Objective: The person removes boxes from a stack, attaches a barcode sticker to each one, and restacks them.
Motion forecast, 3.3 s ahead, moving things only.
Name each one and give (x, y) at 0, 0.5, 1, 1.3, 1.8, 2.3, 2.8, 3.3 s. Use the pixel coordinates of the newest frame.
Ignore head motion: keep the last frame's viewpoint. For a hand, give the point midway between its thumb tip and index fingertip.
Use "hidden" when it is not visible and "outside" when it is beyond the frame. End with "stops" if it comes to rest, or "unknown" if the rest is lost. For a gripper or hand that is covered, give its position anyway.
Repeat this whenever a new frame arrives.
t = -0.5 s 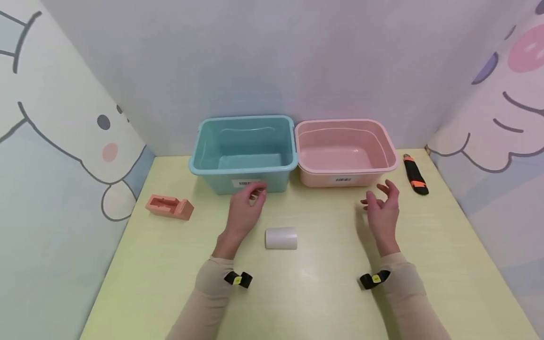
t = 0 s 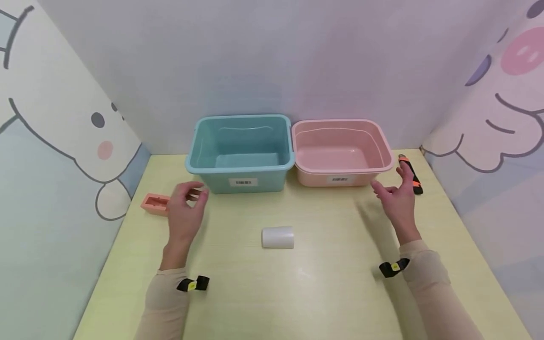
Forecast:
pink plastic tub: (342, 152) (342, 152) (342, 152) (342, 152) (342, 152) (347, 154) (356, 139) (354, 113)
left hand: (202, 187) (190, 167) (194, 162) stops
right hand: (392, 170) (383, 163) (377, 167) (376, 169) (377, 173) (384, 174) (395, 163) (397, 140)

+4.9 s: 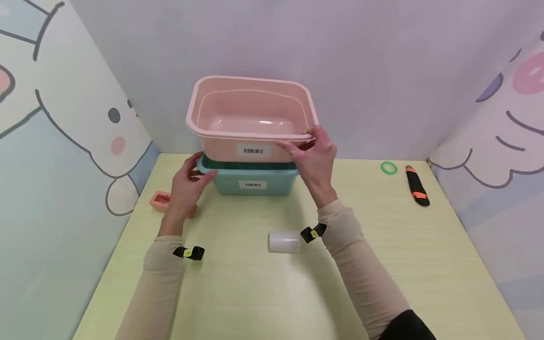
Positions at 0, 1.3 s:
pink plastic tub: (252, 119) (251, 140)
right hand: (291, 139) (282, 160)

